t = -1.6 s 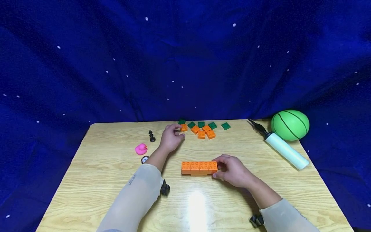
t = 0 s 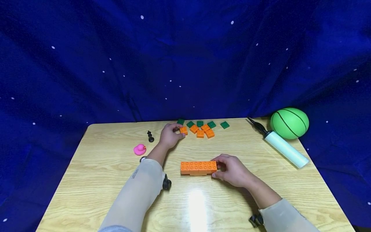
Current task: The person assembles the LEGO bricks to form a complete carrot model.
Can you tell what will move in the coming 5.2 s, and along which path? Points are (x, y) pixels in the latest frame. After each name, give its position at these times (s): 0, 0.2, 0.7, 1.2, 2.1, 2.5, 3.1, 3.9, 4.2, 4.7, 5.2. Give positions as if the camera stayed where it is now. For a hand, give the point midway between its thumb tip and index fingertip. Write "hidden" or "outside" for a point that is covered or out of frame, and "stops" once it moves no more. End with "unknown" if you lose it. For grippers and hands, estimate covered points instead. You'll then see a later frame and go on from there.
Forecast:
small orange LEGO brick: (184, 130) (183, 131) (183, 134) (184, 136) (186, 145) (187, 153) (187, 162) (189, 165) stops
left hand: (186, 130) (186, 131) (187, 133) (187, 136) (189, 144) (190, 152) (191, 160) (193, 163) stops

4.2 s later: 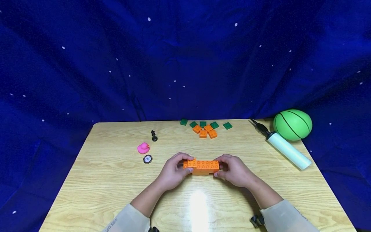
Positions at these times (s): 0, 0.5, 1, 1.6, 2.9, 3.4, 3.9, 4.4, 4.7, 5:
left hand: (195, 162) (196, 163) (197, 162) (198, 155) (196, 134) (197, 131) stops

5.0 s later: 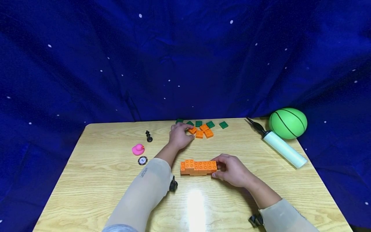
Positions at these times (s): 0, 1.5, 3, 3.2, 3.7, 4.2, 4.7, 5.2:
small orange LEGO brick: (192, 130) (187, 139) (193, 148) (196, 153) (197, 160) (198, 162) stops
left hand: (196, 131) (191, 140) (196, 149) (197, 153) (200, 161) stops

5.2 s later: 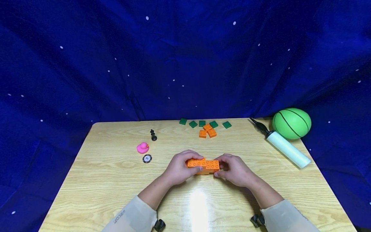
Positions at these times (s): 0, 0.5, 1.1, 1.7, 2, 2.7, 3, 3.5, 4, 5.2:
left hand: (205, 161) (205, 161) (205, 161) (203, 157) (200, 149) (196, 139) (196, 138) (200, 135) (202, 133) (203, 134)

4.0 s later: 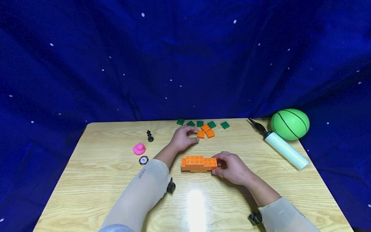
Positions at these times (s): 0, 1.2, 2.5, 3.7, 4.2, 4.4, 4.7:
small orange LEGO brick: (201, 135) (200, 136) (197, 140) (207, 159) (209, 162) stops
left hand: (200, 134) (201, 134) (199, 139) (209, 156) (210, 158) stops

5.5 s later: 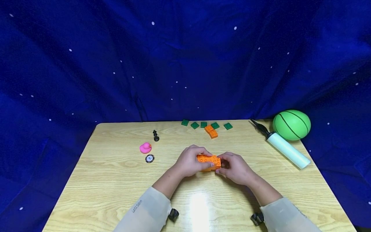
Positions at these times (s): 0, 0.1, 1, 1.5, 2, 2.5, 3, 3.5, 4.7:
left hand: (214, 159) (214, 158) (199, 158) (195, 160) stops
right hand: (217, 164) (217, 164) (217, 163) (218, 162) (220, 153) (217, 144) (216, 137) stops

